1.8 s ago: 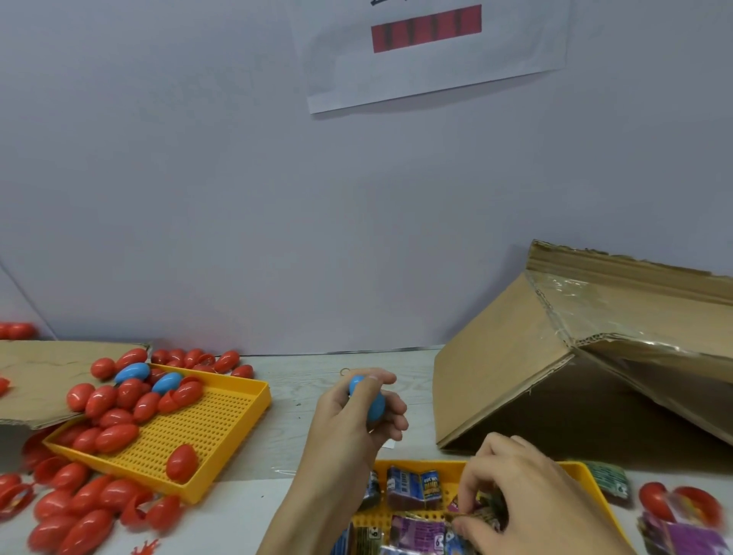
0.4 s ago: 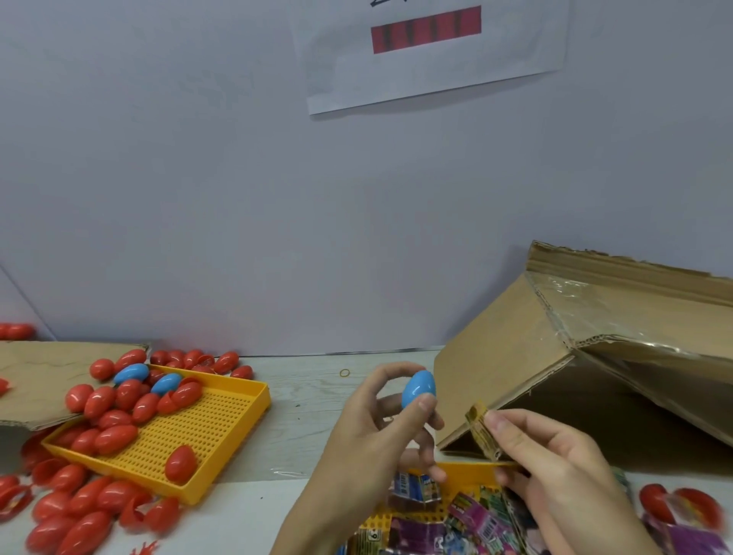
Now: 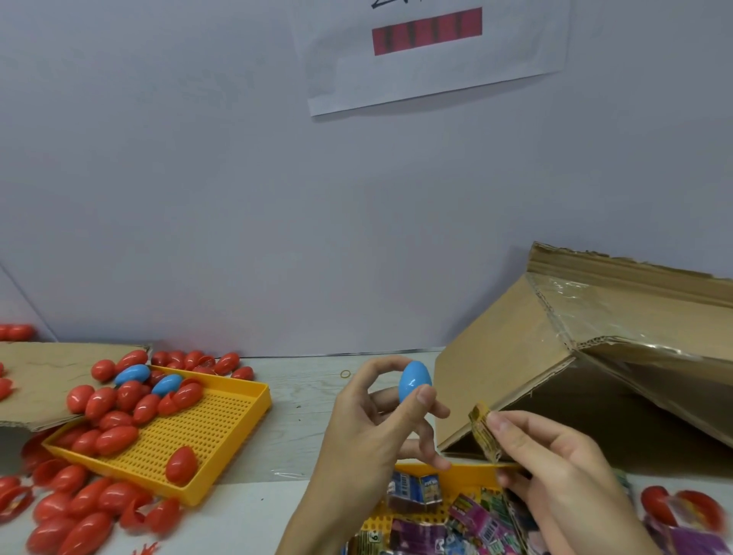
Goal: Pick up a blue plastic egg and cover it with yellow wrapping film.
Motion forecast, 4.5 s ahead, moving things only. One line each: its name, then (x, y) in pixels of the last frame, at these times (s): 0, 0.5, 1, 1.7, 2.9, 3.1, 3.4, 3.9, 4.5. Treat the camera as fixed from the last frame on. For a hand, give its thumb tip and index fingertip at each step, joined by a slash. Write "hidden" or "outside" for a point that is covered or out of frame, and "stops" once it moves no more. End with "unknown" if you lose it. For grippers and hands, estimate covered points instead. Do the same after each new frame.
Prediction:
blue plastic egg: (415, 382) (423, 429) (418, 424) (442, 439) (431, 428) (434, 429) (438, 436) (427, 425) (412, 412)
yellow wrapping film: (484, 431) (486, 424) (471, 431) (487, 446) (482, 432) (489, 427) (497, 423) (483, 419) (463, 409)
left hand: (441, 393)/(432, 370) (501, 439)/(479, 424) (462, 419)/(463, 425) (489, 445)/(490, 433) (489, 435)/(485, 425) (498, 433)/(493, 433) (500, 437)/(495, 446) (487, 408)/(475, 414) (466, 388)/(466, 397)
right hand: (487, 435)/(466, 433) (491, 424)/(462, 415) (486, 415)/(460, 446) (482, 430)/(473, 453) (487, 426)/(472, 441) (491, 422)/(477, 439) (499, 410)/(479, 427) (500, 410)/(471, 395) (456, 433)/(459, 428)

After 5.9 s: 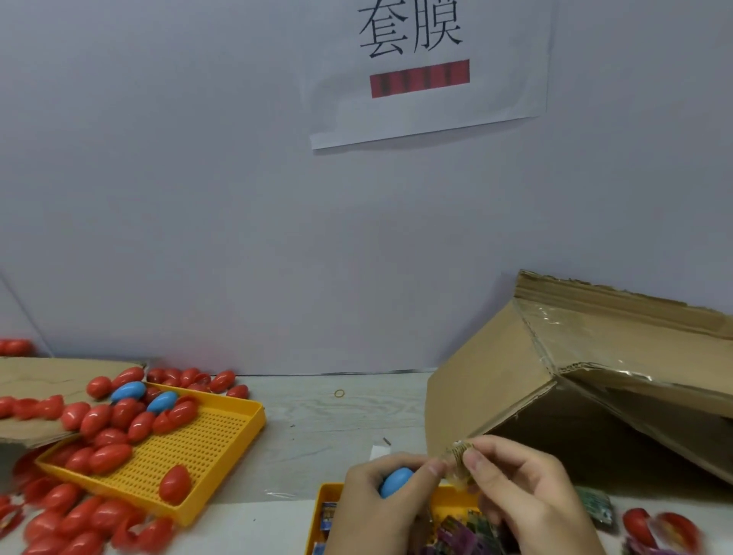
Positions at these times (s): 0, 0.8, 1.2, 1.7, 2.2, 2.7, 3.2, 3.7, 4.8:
blue plastic egg: (397, 482) (399, 473) (396, 470) (386, 466) (392, 468) (402, 474) (397, 475) (384, 468) (387, 466)
yellow wrapping film: (458, 461) (445, 457) (442, 459) (433, 462) (453, 452) (470, 472) (444, 455) (421, 448) (439, 460)
left hand: (449, 458)/(455, 470) (437, 448)/(440, 466) (440, 453)/(444, 444) (430, 445)/(437, 441) (439, 447)/(442, 453) (454, 475)/(460, 462) (446, 467)/(427, 488) (428, 451)/(412, 470) (440, 452)/(436, 466)
right hand: (454, 464)/(437, 464) (459, 467)/(439, 446) (452, 466)/(432, 450) (433, 473)/(426, 454) (458, 457)/(448, 448) (469, 461)/(445, 468) (462, 457)/(431, 441) (432, 478)/(427, 466) (451, 472)/(437, 470)

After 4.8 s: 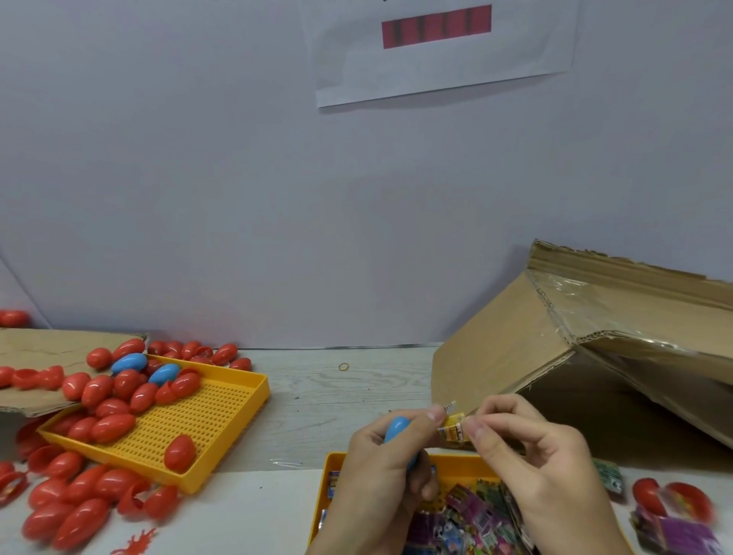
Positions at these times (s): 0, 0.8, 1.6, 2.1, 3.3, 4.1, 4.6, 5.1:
blue plastic egg: (399, 433) (399, 432) (407, 436) (403, 432) (433, 408) (450, 419) (435, 416) (442, 419)
yellow wrapping film: (454, 427) (456, 433) (461, 434) (457, 429) (476, 411) (474, 409) (455, 413) (466, 415)
left hand: (455, 419)/(449, 434) (454, 423)/(450, 416) (455, 411)/(457, 419) (450, 410)/(453, 419) (440, 412)/(447, 399) (448, 408)/(453, 409) (461, 425)/(440, 400) (472, 439)/(445, 405)
right hand: (468, 438)/(451, 437) (467, 421)/(446, 435) (464, 420)/(462, 426) (451, 429)/(452, 422) (475, 410)/(472, 405) (474, 418)/(471, 417) (456, 443)/(449, 430) (468, 425)/(465, 410)

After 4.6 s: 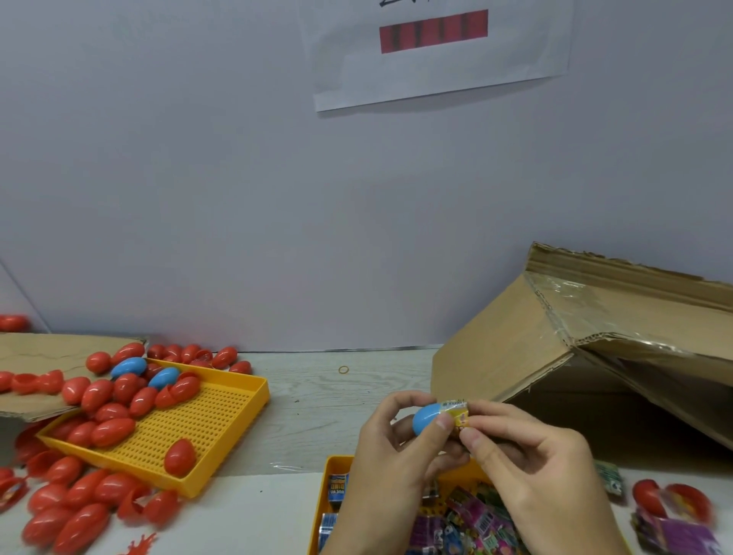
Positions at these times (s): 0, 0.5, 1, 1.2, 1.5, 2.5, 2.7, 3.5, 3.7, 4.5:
blue plastic egg: (435, 419) (442, 422) (458, 425) (460, 428) (460, 429) (456, 418) (452, 419) stops
yellow wrapping film: (455, 415) (466, 417) (479, 427) (477, 427) (476, 428) (470, 413) (462, 413) (457, 412) (460, 413) (451, 410)
left hand: (461, 428)/(440, 403) (472, 442)/(445, 407) (473, 434)/(465, 408) (483, 446)/(463, 416) (485, 449)/(461, 416) (473, 433)/(465, 409) (471, 423)/(454, 412) (466, 414)/(463, 404) (462, 409)/(464, 399) (472, 419)/(471, 401)
right hand: (456, 446)/(449, 432) (468, 427)/(465, 412) (479, 418)/(475, 407) (481, 422)/(470, 414) (478, 427)/(467, 422) (445, 459)/(461, 413) (443, 464)/(454, 413) (445, 464)/(443, 410) (441, 464)/(444, 409) (452, 466)/(444, 405)

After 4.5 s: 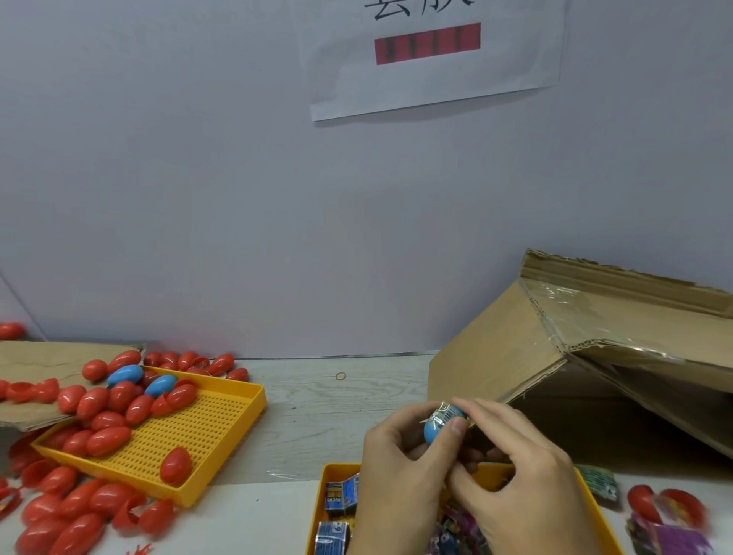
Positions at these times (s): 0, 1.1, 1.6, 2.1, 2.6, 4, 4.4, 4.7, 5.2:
blue plastic egg: (443, 426) (453, 430) (453, 426) (454, 428) (460, 422) (428, 391) (543, 279) (650, 298) hidden
yellow wrapping film: (447, 417) (453, 429) (453, 421) (453, 427) (460, 429) (429, 387) (537, 268) (640, 292) hidden
red plastic egg: (175, 466) (175, 466) (175, 466) (175, 466) (175, 466) (175, 466) (175, 466) (175, 466) (193, 434)
left hand: (467, 425)/(466, 407) (442, 403)/(483, 433) (428, 399)/(488, 465) (433, 403)/(480, 441) (456, 412)/(461, 422) (429, 386)/(419, 383) (566, 254)/(518, 273) (547, 275)/(522, 266) (200, 426)/(200, 407)
right hand: (448, 472)/(439, 411) (436, 472)/(440, 402) (431, 470)/(436, 404) (445, 471)/(439, 411) (453, 461)/(446, 405) (489, 422)/(470, 397) (491, 418)/(477, 401) (491, 420)/(476, 412) (475, 433)/(438, 439)

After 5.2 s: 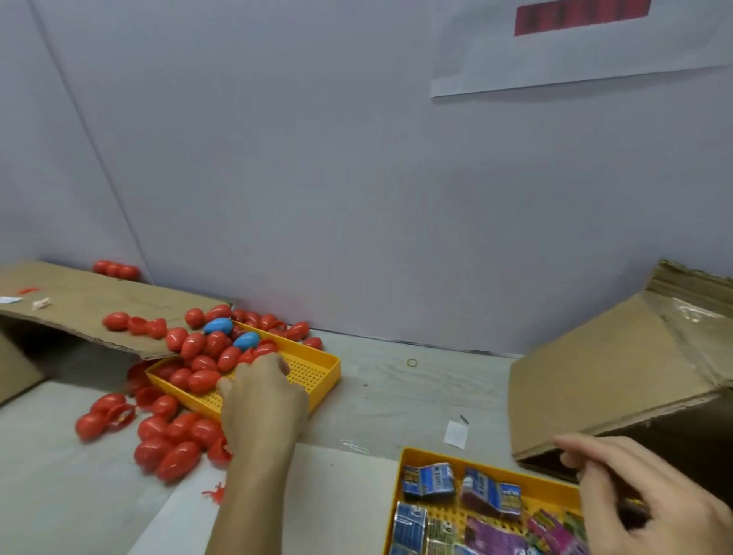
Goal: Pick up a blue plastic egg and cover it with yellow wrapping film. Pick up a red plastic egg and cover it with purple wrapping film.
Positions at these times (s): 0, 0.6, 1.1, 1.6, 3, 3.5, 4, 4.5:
red plastic egg: (288, 392) (310, 360) (527, 350) (482, 430) (516, 450) (514, 444) (524, 452) (528, 455)
purple wrapping film: hidden hidden hidden (551, 494) (570, 456) (577, 459) (591, 448) (588, 455)
left hand: (286, 385)/(286, 368) (312, 358)/(307, 343) (519, 338)/(524, 322) (457, 392)/(472, 385) (578, 428)/(577, 470) (565, 405)/(578, 472) (606, 460)/(587, 441) (587, 435)/(595, 446)
right hand: (590, 454)/(544, 450) (523, 520)/(539, 528) (524, 511)/(521, 506) (540, 487)/(554, 516) (581, 458)/(561, 450) (622, 474)/(564, 464) (601, 458)/(576, 467) (617, 468)/(575, 474)

